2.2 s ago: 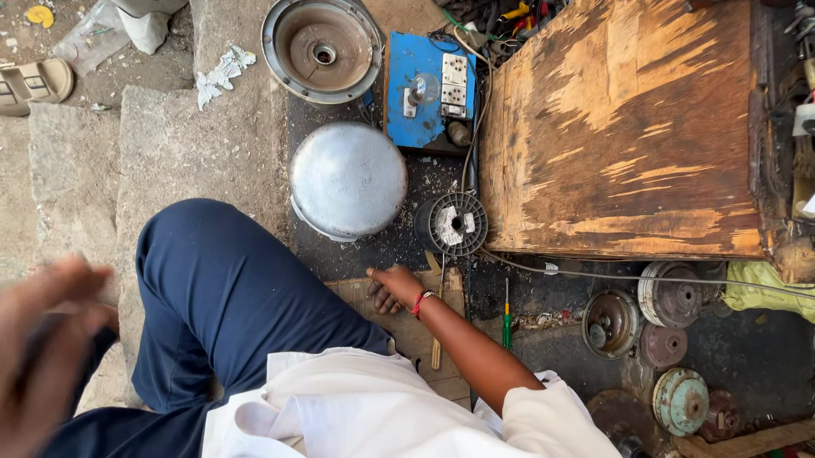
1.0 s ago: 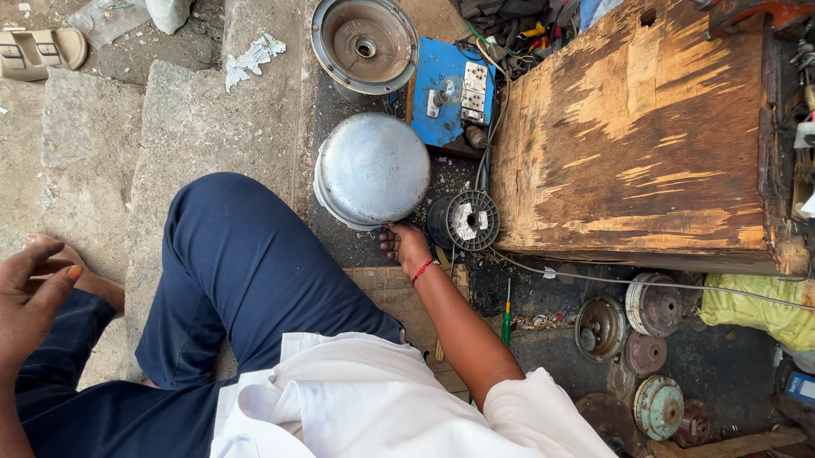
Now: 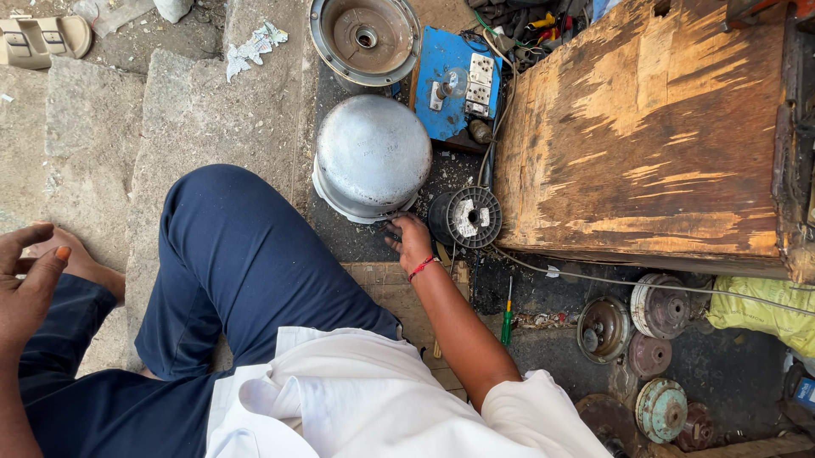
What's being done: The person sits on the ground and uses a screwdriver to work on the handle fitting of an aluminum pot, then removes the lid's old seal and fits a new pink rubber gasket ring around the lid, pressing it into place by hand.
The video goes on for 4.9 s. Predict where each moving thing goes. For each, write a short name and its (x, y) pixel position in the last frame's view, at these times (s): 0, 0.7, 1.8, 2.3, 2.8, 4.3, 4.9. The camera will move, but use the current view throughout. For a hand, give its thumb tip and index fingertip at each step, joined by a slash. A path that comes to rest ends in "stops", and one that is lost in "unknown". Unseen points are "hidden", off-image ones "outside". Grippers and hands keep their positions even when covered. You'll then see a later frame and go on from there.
aluminum pressure cooker pot: (372, 158) (379, 154) (387, 176) (388, 167) (382, 169) (376, 171) (377, 165)
green-handled screwdriver: (507, 314) (507, 314) (507, 314) (507, 314) (509, 314) (448, 220) (447, 185)
left hand: (68, 241)/(47, 225) (74, 247)/(58, 230) (393, 237)/(392, 152) (407, 213)/(392, 146) (393, 214)/(373, 145) (391, 214)/(395, 145) (407, 212)/(393, 138)
right hand: (395, 215)/(393, 209) (423, 189)/(403, 186) (434, 141)/(413, 141) (454, 235)/(458, 225) (501, 326)/(512, 324) (453, 243)/(458, 230) (448, 198)/(458, 189)

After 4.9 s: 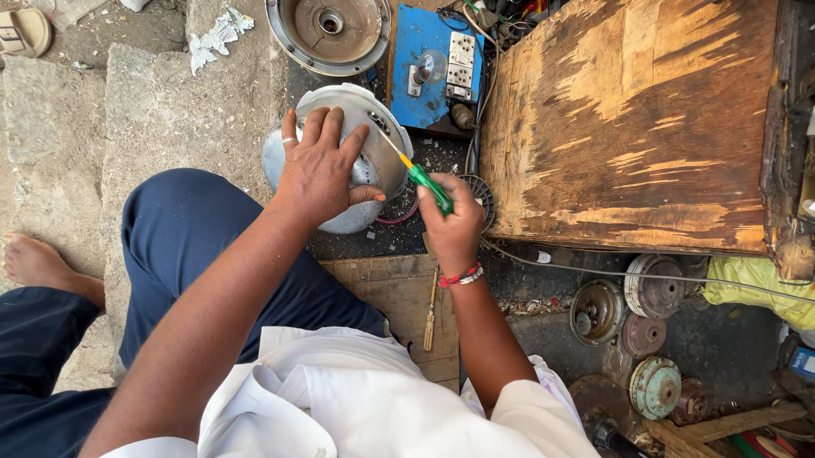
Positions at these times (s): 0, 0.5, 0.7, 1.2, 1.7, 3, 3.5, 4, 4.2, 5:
green-handled screwdriver: (418, 174) (391, 159) (381, 153) (376, 150) (377, 150) (377, 149) (379, 156) (379, 164) (379, 164) (375, 154)
left hand: (379, 204)/(360, 125) (377, 198)/(364, 127) (372, 189)/(364, 127) (365, 185)/(365, 129) (370, 187)/(363, 129) (370, 190)/(361, 132) (369, 195)/(361, 132) (370, 200)/(360, 133) (369, 200)/(359, 132) (366, 186)/(361, 132)
right hand: (422, 187)/(432, 177) (381, 174)/(394, 169) (368, 171)/(381, 167) (358, 174)/(370, 164) (363, 170)/(374, 162) (360, 172)/(371, 160) (365, 181)/(374, 170) (368, 191)/(375, 178) (366, 192)/(374, 179) (358, 181)/(367, 168)

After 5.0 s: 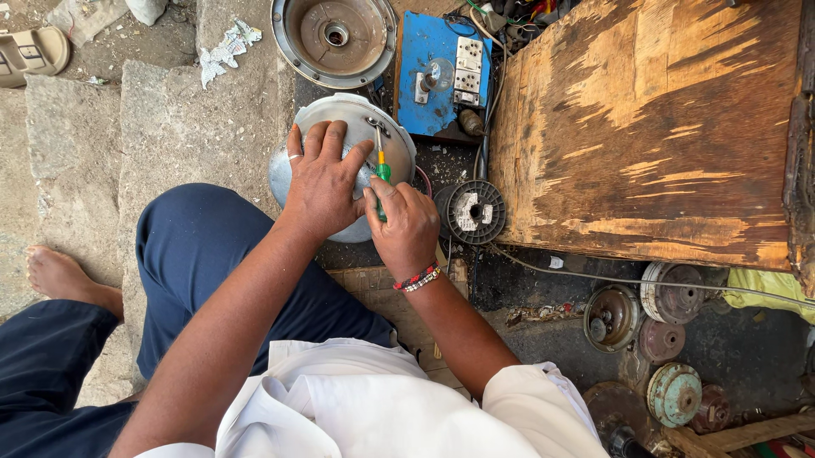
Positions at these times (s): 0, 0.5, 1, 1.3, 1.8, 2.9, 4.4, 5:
green-handled screwdriver: (382, 170) (387, 165) (392, 156) (382, 153) (384, 158) (384, 168) (383, 180) (384, 167)
left hand: (375, 197)/(369, 143) (382, 197)/(370, 142) (385, 193)/(372, 140) (377, 189)/(370, 136) (380, 197)/(366, 142) (378, 204)/(360, 146) (370, 203)/(359, 148) (379, 213)/(359, 153)
right hand: (367, 194)/(375, 180) (373, 182)/(380, 170) (379, 164)/(387, 154) (368, 166)/(376, 157) (372, 175)/(378, 162) (375, 191)/(381, 177) (371, 198)/(376, 185) (375, 180)/(382, 169)

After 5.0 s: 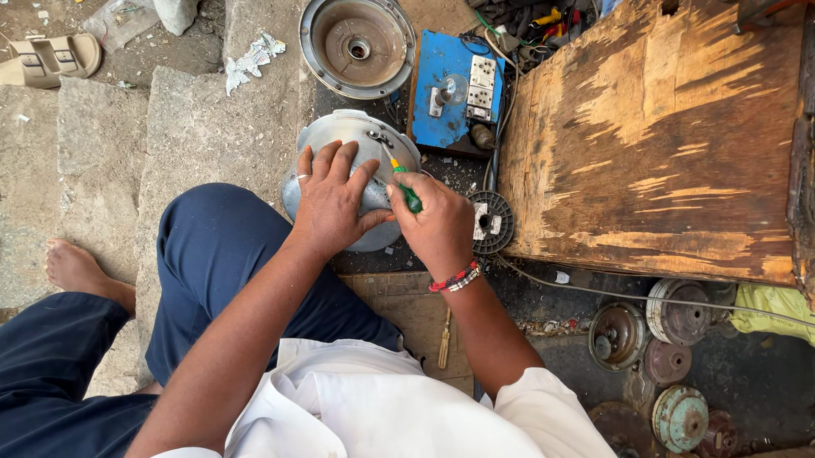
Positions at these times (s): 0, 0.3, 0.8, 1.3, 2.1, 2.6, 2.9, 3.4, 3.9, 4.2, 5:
green-handled screwdriver: (400, 174) (401, 177) (394, 177) (388, 174) (388, 175) (390, 186) (393, 184) (393, 180) (394, 177) (392, 176) (383, 178)
left hand: (391, 220)/(375, 162) (393, 219)/(376, 162) (390, 221)/(376, 165) (380, 216)/(374, 164) (379, 210)/(375, 162) (379, 218)/(373, 167) (386, 220)/(373, 168) (388, 224)/(372, 167) (387, 225)/(372, 169) (387, 222)/(373, 168) (375, 212)/(373, 166)
right hand: (391, 187)/(398, 176) (390, 187)/(397, 178) (385, 191)/(392, 179) (376, 192)/(384, 182) (375, 199)/(385, 184) (374, 209)/(383, 192) (380, 204)/(390, 189) (382, 200)/(393, 182) (383, 201)/(393, 184) (378, 201)/(389, 184) (363, 202)/(377, 185)

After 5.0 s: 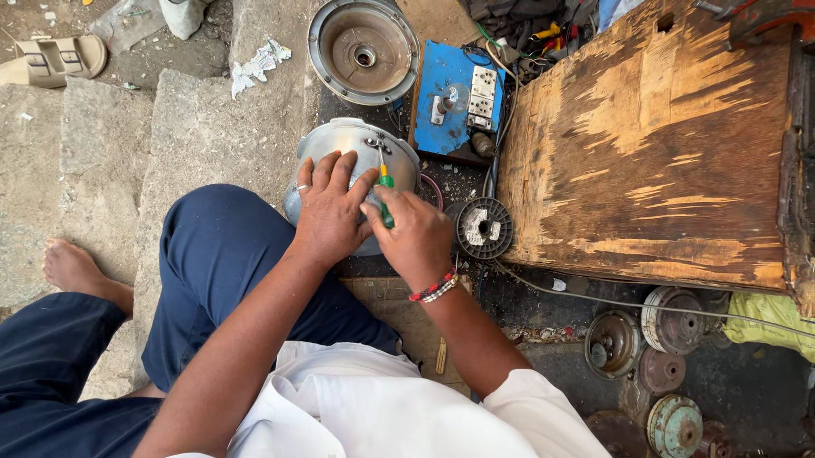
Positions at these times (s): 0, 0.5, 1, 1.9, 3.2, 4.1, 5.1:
aluminum pressure cooker pot: (352, 184) (351, 186) (351, 185) (352, 195) (350, 213) (345, 199) (350, 214)
green-handled screwdriver: (385, 183) (386, 189) (385, 186) (425, 153) (366, 148) (374, 170) (423, 248)
left hand: (375, 216)/(375, 171) (370, 216)/(370, 171) (371, 216)/(370, 171) (369, 235)/(359, 188) (353, 186)/(327, 151) (350, 203)/(315, 154) (367, 259)/(342, 187)
right hand: (365, 206)/(379, 189) (362, 214)/(377, 196) (364, 208)/(377, 192) (417, 177)/(424, 162) (361, 169)/(365, 155) (373, 197)/(378, 187) (437, 257)/(435, 248)

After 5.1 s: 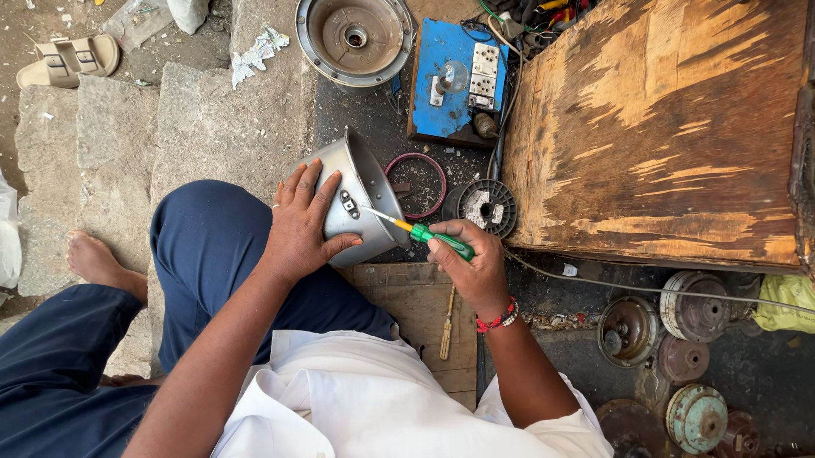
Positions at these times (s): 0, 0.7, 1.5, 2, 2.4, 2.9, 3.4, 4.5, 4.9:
green-handled screwdriver: (420, 233) (410, 242) (409, 240) (401, 233) (404, 234) (408, 236) (404, 232) (423, 226) (420, 222)
left hand: (365, 246)/(338, 173) (369, 246)/(345, 176) (371, 244)/(350, 177) (370, 243)/(347, 174) (369, 242)/(347, 174) (368, 243)/(347, 174) (366, 242)/(346, 174) (380, 243)/(360, 177) (386, 245)/(367, 177)
right hand: (434, 242)/(433, 233) (417, 261)/(421, 247) (412, 258)/(415, 246) (411, 254)/(413, 242) (411, 254)/(414, 243) (412, 254)/(417, 243) (411, 251)/(415, 241) (430, 240)/(434, 229) (429, 232)/(433, 221)

